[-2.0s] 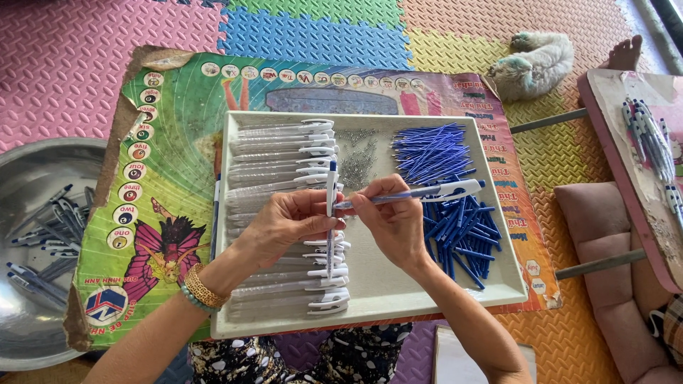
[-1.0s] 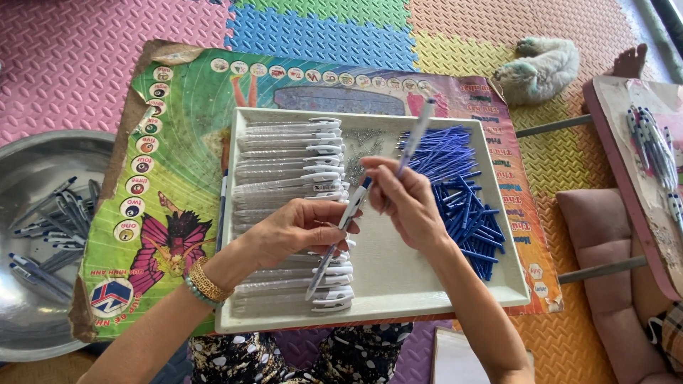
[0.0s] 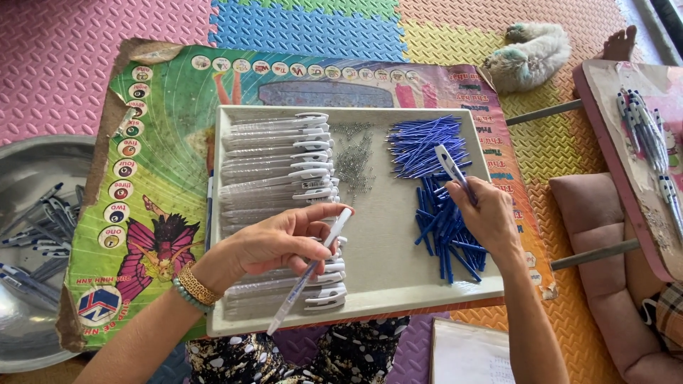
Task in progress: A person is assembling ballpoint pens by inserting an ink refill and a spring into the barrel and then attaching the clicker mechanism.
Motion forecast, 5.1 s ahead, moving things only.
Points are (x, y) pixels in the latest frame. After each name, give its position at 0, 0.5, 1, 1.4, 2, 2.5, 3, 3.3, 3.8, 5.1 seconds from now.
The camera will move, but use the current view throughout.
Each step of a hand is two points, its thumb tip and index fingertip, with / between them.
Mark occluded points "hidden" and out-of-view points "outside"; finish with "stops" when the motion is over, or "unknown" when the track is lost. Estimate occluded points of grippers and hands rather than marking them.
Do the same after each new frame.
white and blue ballpoint pen: (457, 179) (384, 161) (389, 164) (403, 151) (431, 136) (467, 123) (456, 136) (455, 134) (461, 132) (496, 133)
clear pen with white clip: (309, 271) (307, 191) (299, 168) (275, 174) (269, 174) (301, 160) (274, 233) (276, 226) stops
clear pen with white clip: (209, 209) (209, 209) (209, 209) (209, 209) (209, 209) (209, 209) (209, 209) (209, 209) (207, 208) (168, 211)
thin blue ink refill: hidden hidden (363, 186) (364, 169) (384, 156) (419, 136) hidden hidden hidden hidden
left hand: (324, 254)/(349, 210) (317, 193)/(333, 187) (332, 178)/(334, 184) (291, 174)/(302, 174) (289, 182)/(300, 180) (317, 172)/(327, 174) (290, 243)/(295, 238) (297, 232)/(297, 225) (212, 196)/(206, 171) (173, 197)/(174, 176)
right hand: (449, 185)/(458, 198) (362, 165)/(345, 179) (366, 167)/(350, 181) (380, 165)/(380, 179) (413, 149)/(412, 160) (447, 128)/(442, 137) (446, 145)/(445, 139) (446, 143)/(444, 136) (450, 137)/(446, 132) (481, 130)/(453, 140)

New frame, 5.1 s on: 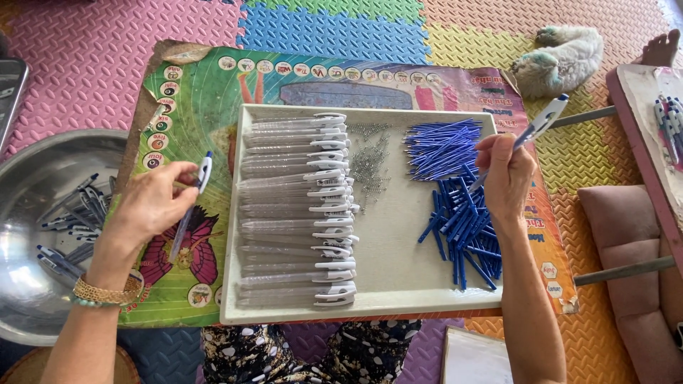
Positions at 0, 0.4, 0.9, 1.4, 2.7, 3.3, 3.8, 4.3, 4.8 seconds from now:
white and blue ballpoint pen: (520, 142) (485, 151) (420, 174) (411, 186) (407, 156) (369, 147) (373, 145) (369, 169) (501, 157)
clear pen with white clip: (191, 207) (198, 197) (309, 191) (325, 202) (335, 229) (328, 238) (329, 231) (326, 236) (316, 242)
blue plastic pen clicker: (209, 155) (219, 153) (315, 129) (336, 145) (365, 179) hidden hidden hidden hidden
left hand: (196, 194)/(198, 174) (201, 205)/(198, 178) (312, 196)/(321, 174) (332, 207)/(342, 175) (343, 236)/(360, 199) (334, 239)/(354, 202) (335, 236)/(354, 198) (331, 240)/(352, 207) (325, 244)/(351, 212)
right hand: (504, 138)/(475, 148) (471, 144)/(443, 161) (353, 186)/(360, 175) (343, 187)/(354, 180) (366, 172)/(352, 174) (362, 174)/(360, 184) (362, 169)/(372, 190) (364, 184)/(378, 207) (484, 176)/(486, 210)

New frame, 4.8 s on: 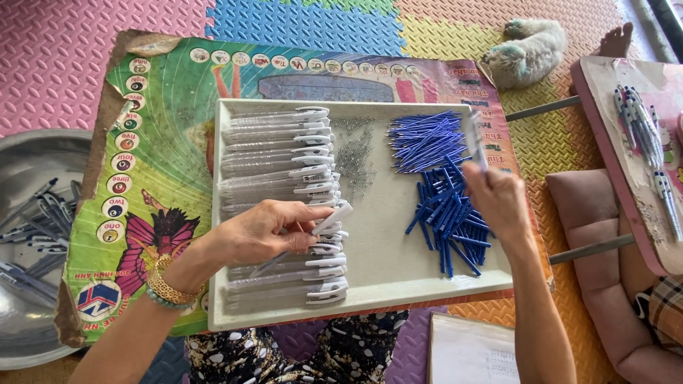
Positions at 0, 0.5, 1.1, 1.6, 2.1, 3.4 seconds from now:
white and blue ballpoint pen: (478, 147) (410, 129) (412, 131) (458, 108) (450, 117) (520, 145)
clear pen with white clip: (303, 239) (335, 174) (310, 139) (294, 142) (294, 155) (275, 238)
thin blue ink refill: hidden hidden (386, 155) (395, 141) (400, 141) hidden
left hand: (312, 240)/(337, 207) (341, 169)/(355, 169) (310, 149)/(326, 152) (288, 145)/(302, 153) (296, 159)/(309, 161) (284, 248)/(288, 237)
right hand: (463, 166)/(466, 199) (391, 148)/(377, 159) (394, 149)/(386, 153) (435, 121)/(425, 132) (438, 123)/(436, 136) (499, 122)/(476, 127)

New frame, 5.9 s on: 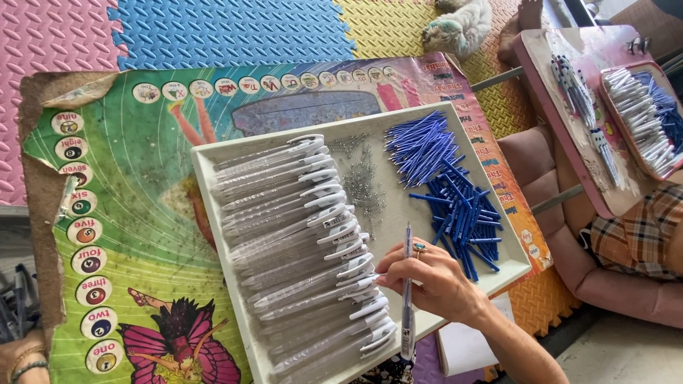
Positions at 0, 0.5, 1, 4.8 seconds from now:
white and blue ballpoint pen: (408, 290) (405, 285) (402, 287) (587, 286)
right hand: (380, 284)/(385, 278) (379, 274)/(387, 272) (376, 274)/(380, 276) (534, 270)/(527, 251)

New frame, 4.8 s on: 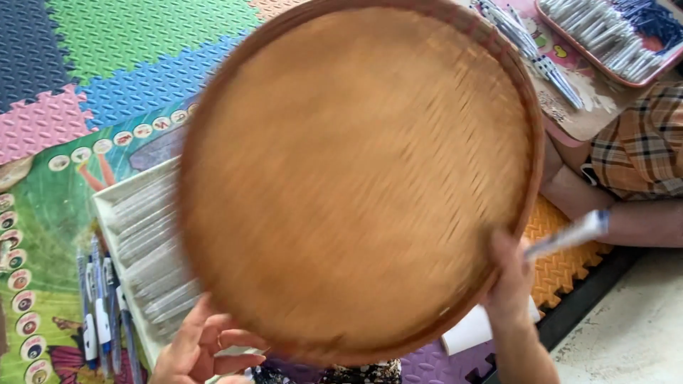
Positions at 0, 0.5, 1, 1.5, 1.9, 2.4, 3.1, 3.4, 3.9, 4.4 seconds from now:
white and blue ballpoint pen: (555, 240) (589, 183) (547, 156) (424, 135) (248, 171) (247, 199) (272, 184) (270, 189) (267, 198) (277, 272)
clear pen with white clip: hidden hidden hidden (79, 303) (55, 331) (142, 250) (201, 268) (193, 263) (205, 263) (211, 260)
round woven basket tray: (361, 176) (549, 126) (535, 90) (519, 98) (499, 108) (447, 134) stops
blue plastic pen clicker: hidden hidden hidden hidden outside (107, 321) (174, 201) (168, 197) (184, 200) (185, 197)
right hand: (494, 237)/(492, 218) (579, 164)/(565, 174) (556, 133)/(531, 137) (437, 98)/(427, 111) (230, 152)/(215, 188) (221, 196)/(205, 199) (267, 165)/(237, 199) (221, 224)/(228, 208) (206, 234)/(216, 222) (217, 250)/(221, 252)

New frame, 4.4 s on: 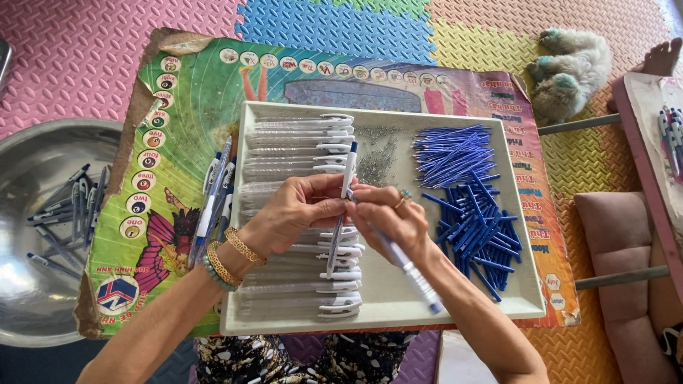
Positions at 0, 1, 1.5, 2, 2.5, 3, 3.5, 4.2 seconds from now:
white and blue ballpoint pen: (398, 256) (512, 125) (499, 186) (459, 185) (521, 166) (463, 187) (506, 187) (497, 135)
clear pen with white clip: (341, 210) (338, 258) (361, 217) (382, 168) (345, 155) (322, 169) (302, 204) hidden
thin blue ink refill: hidden hidden hidden (430, 203) (438, 172) (425, 178) (430, 188) hidden
left hand: (350, 205)/(358, 179) (351, 249)/(377, 197) (381, 222)/(400, 199) (380, 183)/(390, 188) (354, 149)/(351, 157) (334, 179)/(343, 174) (325, 221)/(330, 205) (372, 182)/(372, 182)
right hand: (354, 205)/(361, 210) (485, 142)/(471, 160) (463, 187)/(437, 189) (433, 185)/(417, 186) (478, 176)/(471, 172) (468, 176)/(456, 168) (480, 177)/(474, 177) (489, 142)/(491, 143)

